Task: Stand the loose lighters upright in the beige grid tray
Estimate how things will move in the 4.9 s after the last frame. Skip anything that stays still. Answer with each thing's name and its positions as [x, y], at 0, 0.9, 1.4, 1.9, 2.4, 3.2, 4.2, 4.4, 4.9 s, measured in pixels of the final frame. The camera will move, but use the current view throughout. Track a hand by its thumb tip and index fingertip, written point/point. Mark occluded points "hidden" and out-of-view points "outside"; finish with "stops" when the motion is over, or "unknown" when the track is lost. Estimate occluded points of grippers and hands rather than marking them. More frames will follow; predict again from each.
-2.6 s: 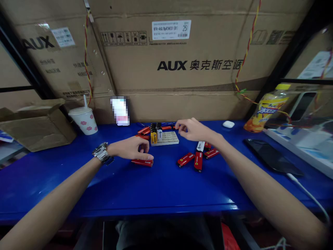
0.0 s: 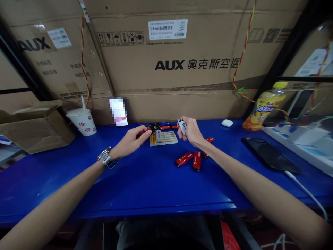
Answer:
white lighter: [183, 127] [158, 137] stops
red lighter: [184, 159] [184, 159] [184, 159] [184, 159] [184, 159] [171, 142] [175, 131] stops
left hand: [151, 132]/[147, 137] [152, 136]/[141, 142] [153, 137]/[142, 142] [152, 137]/[142, 143] [152, 138]/[142, 143] [151, 139]/[141, 143] [149, 137]/[141, 140] [148, 136]/[140, 139] [149, 135]/[140, 137]
right hand: [182, 116]/[179, 125] [163, 130]/[162, 132] [163, 129]/[163, 131] [167, 140]/[168, 138] [168, 144]/[161, 130] [166, 149]/[167, 145] [172, 119]/[176, 132] [175, 119]/[176, 132] [176, 118]/[173, 132]

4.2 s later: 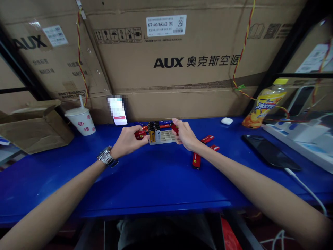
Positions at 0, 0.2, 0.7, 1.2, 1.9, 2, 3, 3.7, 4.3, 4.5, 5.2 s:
red lighter: [142, 133] [142, 133] [141, 132] [142, 132] [143, 133] [144, 133] hidden hidden hidden hidden [151, 136]
red lighter: [175, 129] [174, 128] [175, 128] [169, 123] [163, 127] stops
red lighter: [214, 148] [214, 148] [214, 148] [214, 148] [214, 148] [214, 148] [214, 148] [214, 148] [196, 134] [188, 130] [162, 134]
red lighter: [208, 140] [208, 140] [208, 140] [208, 140] [208, 140] [208, 140] [208, 140] [208, 140] [195, 131] [187, 126] hidden
left hand: [148, 136]/[140, 139] [147, 135]/[140, 138] [148, 134]/[139, 136] [146, 135]/[141, 137] [147, 136]/[143, 136] [148, 136]/[145, 135] [138, 135]/[144, 134] [141, 136]/[146, 136] [142, 137]/[147, 136] [143, 134]/[147, 134] [154, 138]/[152, 141]
right hand: [172, 117]/[176, 130] [174, 117]/[175, 130] [176, 116]/[173, 131] [167, 120]/[165, 121] [168, 121]/[164, 115] [162, 123]/[161, 126] [166, 125]/[164, 123] [212, 143]/[195, 138] [199, 140]/[194, 137] [186, 134]/[182, 129] [159, 139]/[159, 140]

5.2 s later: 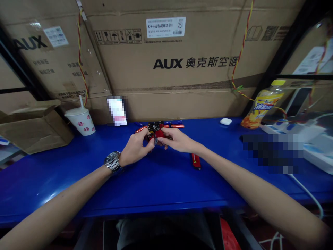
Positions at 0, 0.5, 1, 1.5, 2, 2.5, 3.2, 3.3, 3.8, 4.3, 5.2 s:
red lighter: [150, 136] [146, 136] [142, 136] [142, 134] [142, 134] [143, 133] [144, 135] [144, 135] [149, 140] [167, 131] [163, 132]
red lighter: [161, 134] [175, 129] [178, 126] [178, 125] [173, 127] [167, 125] [163, 130] [162, 130] hidden hidden hidden
left hand: [153, 138]/[151, 141] [146, 128]/[149, 130] [153, 135]/[143, 141] [150, 136]/[141, 138] [150, 135]/[141, 135] [148, 136]/[143, 136] [148, 136]/[144, 137] [148, 137]/[144, 136] [153, 141]/[152, 137] [154, 141]/[153, 136] [154, 141]/[154, 141]
right hand: [158, 140]/[158, 140] [170, 118]/[174, 130] [167, 124]/[169, 130] [169, 126]/[176, 131] [170, 118]/[169, 129] [164, 126]/[166, 125] [162, 130]/[165, 132] [162, 130]/[164, 129] [152, 138]/[153, 138] [171, 126]/[172, 127] [198, 159]/[188, 157]

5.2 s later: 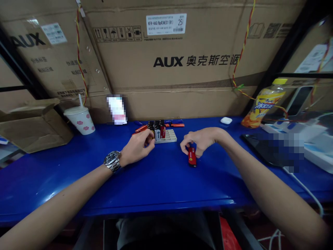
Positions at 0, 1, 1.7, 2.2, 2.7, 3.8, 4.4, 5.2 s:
red lighter: [192, 157] [143, 133] [139, 134] [141, 135] [157, 137] [161, 135] stops
orange lighter: [178, 125] [178, 125] [178, 125] [178, 125] [178, 125] hidden [177, 126] [174, 137]
orange lighter: [141, 128] [141, 128] [141, 128] [141, 128] [141, 128] [143, 129] [144, 139] hidden
orange lighter: hidden hidden [145, 136] hidden hidden [144, 137] [141, 147] [165, 145]
left hand: [154, 140]/[154, 140] [146, 123]/[149, 127] [140, 123]/[137, 136] [141, 123]/[144, 136] [159, 140]/[155, 137] [148, 139]/[150, 131] [145, 150]/[142, 152] [162, 156]/[162, 155]
right hand: [199, 158]/[189, 156] [157, 144]/[157, 145] [159, 147]/[156, 147] [160, 148]/[157, 147] [158, 132]/[159, 136] [174, 133]/[168, 130] [180, 130]/[177, 126] [174, 139]/[177, 139]

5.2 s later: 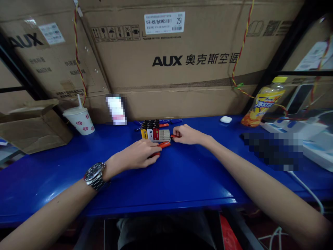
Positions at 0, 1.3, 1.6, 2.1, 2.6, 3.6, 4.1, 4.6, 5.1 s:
orange lighter: [173, 136] hidden hidden [177, 128] [177, 129] [177, 127] [177, 127] [176, 124] [172, 120]
orange lighter: hidden [151, 136] [151, 139] [152, 140] [150, 136] [142, 140] [142, 140] [144, 139] [148, 133]
left hand: [161, 155]/[161, 154] [155, 138]/[157, 132] [158, 140]/[154, 138] [157, 141]/[158, 138] [157, 139]/[157, 137] [142, 129]/[149, 143] [142, 131]/[148, 141] [141, 125]/[153, 141] [154, 133]/[154, 133]
right hand: [173, 138]/[176, 138] [169, 121]/[176, 133] [167, 123]/[176, 135] [167, 126]/[175, 136] [166, 127]/[175, 138] [171, 128]/[179, 132] [171, 129]/[179, 133] [170, 120]/[173, 130] [167, 122]/[170, 123]

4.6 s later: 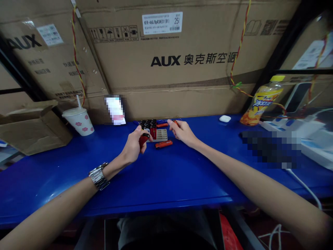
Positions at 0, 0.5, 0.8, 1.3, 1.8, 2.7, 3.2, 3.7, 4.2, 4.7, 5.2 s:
orange lighter: [175, 124] [170, 120] [164, 121] [160, 125] stops
orange lighter: [143, 139] [147, 132] [149, 130] [150, 131] [153, 131] [159, 135] [162, 137] [160, 137] [162, 126] [159, 127] [158, 128]
left hand: [140, 124]/[152, 141] [153, 133]/[153, 132] [149, 132]/[152, 125] [151, 134]/[154, 127] [152, 135]/[151, 129] [157, 147]/[151, 142] [149, 151]/[146, 149] [151, 149]/[148, 148] [151, 149]/[148, 148] [153, 148]/[150, 144] [153, 143]/[150, 142]
right hand: [168, 120]/[172, 129] [166, 122]/[169, 122] [165, 120]/[165, 121] [163, 124]/[159, 120] [155, 128]/[157, 130] [163, 126]/[160, 120] [173, 136]/[164, 133] [162, 138]/[158, 136] [163, 129]/[161, 127] [163, 125]/[159, 127] [163, 148]/[162, 145]

